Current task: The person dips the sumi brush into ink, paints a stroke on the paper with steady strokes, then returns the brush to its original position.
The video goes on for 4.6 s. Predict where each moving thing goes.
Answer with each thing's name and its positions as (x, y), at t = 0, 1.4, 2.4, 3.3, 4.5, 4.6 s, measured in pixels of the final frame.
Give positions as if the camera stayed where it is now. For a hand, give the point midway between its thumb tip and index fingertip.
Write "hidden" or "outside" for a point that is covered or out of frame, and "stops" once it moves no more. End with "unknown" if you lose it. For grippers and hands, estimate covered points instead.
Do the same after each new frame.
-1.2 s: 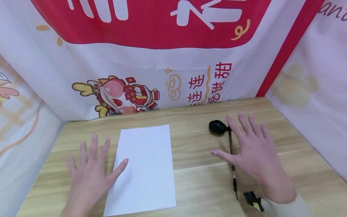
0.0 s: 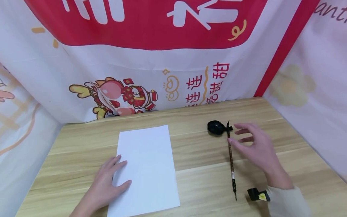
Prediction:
white sheet of paper: (144, 167) (148, 166) (148, 166) (148, 166) (150, 165) (151, 164)
right hand: (228, 132) (232, 148) (225, 150) (223, 153) stops

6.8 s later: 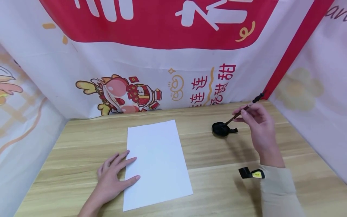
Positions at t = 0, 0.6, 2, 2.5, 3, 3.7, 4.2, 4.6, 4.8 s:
brown-handled calligraphy brush: (243, 110) (241, 105) (238, 104) (238, 104) (241, 104) (240, 105) stops
right hand: (240, 111) (236, 105) (234, 102) stops

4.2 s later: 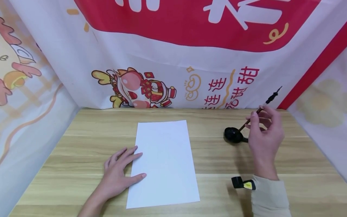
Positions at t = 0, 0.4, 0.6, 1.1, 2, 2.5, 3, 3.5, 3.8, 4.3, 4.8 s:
brown-handled calligraphy brush: (259, 111) (261, 112) (260, 112) (260, 111) (252, 107) (241, 107) (240, 107) (229, 106) (219, 106) (205, 104) (194, 106)
right hand: (255, 108) (259, 108) (257, 108) (257, 107) (251, 103) (240, 103) (239, 103) (227, 102) (218, 102) (203, 102) (193, 102)

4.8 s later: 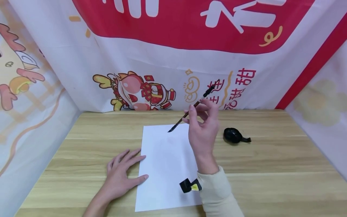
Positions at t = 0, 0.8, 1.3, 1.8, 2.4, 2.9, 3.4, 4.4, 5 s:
brown-handled calligraphy brush: (193, 107) (186, 108) (182, 110) (181, 110) (180, 112) stops
right hand: (192, 103) (183, 105) (179, 109) (179, 109) (176, 110) stops

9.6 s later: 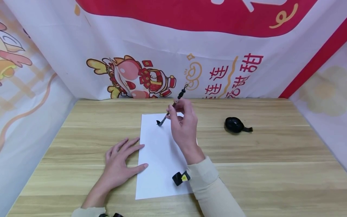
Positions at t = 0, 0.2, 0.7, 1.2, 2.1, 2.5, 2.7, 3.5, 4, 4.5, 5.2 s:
brown-handled calligraphy brush: (174, 105) (174, 105) (173, 105) (172, 105) (171, 106) (170, 105) (169, 106) stops
right hand: (169, 104) (169, 104) (168, 104) (167, 104) (166, 104) (165, 104) (165, 104) (162, 105) stops

